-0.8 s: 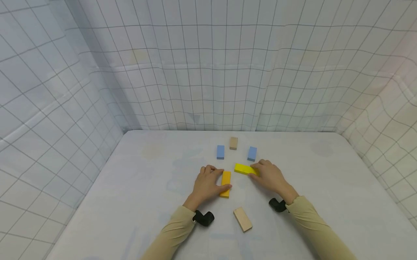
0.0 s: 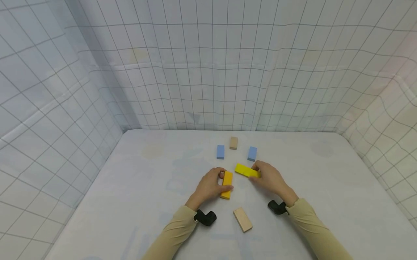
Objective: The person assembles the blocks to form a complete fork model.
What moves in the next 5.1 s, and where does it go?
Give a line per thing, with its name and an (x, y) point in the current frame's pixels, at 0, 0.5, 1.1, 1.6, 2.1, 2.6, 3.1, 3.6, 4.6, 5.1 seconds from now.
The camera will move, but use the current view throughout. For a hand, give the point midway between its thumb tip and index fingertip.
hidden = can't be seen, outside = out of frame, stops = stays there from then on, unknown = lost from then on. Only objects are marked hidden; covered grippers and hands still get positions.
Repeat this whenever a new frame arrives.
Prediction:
orange rectangular block: (227, 185) (227, 185) (233, 181) (238, 181) stops
yellow rectangular block: (248, 171) (248, 173) (249, 168) (251, 165) (252, 164) (252, 165) (251, 165) (251, 165) (237, 165) (237, 166)
left hand: (223, 179) (223, 178) (226, 174) (231, 174) (232, 175) (230, 175) (233, 181) (233, 187) stops
right hand: (244, 175) (245, 175) (246, 170) (248, 169) (249, 168) (248, 169) (248, 169) (247, 168) (234, 163) (233, 165)

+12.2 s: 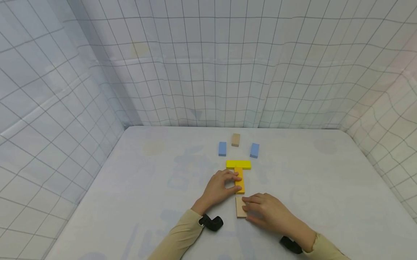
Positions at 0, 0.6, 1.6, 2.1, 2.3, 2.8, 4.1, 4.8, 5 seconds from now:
left hand: (235, 183) (235, 183) (233, 182) (233, 182) (235, 186) (235, 192) stops
right hand: (238, 213) (237, 210) (237, 210) (238, 209) (239, 209) (241, 205) (242, 199) stops

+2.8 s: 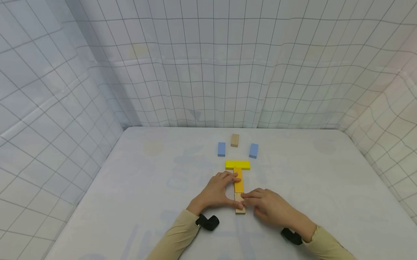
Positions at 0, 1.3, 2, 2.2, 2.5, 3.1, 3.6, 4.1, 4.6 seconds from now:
right hand: (241, 205) (242, 199) (240, 199) (240, 199) (240, 200) (241, 175) (245, 152) (247, 155) (243, 157)

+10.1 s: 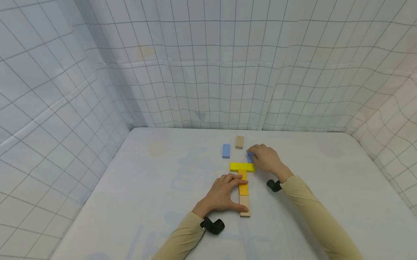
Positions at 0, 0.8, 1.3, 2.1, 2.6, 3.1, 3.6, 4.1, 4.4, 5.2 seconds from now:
small plain wooden block: (240, 142) (240, 142) (240, 145) (240, 149) (241, 152) (241, 154) stops
right hand: (244, 154) (235, 147) (237, 150) (238, 154) (238, 158) (238, 160) stops

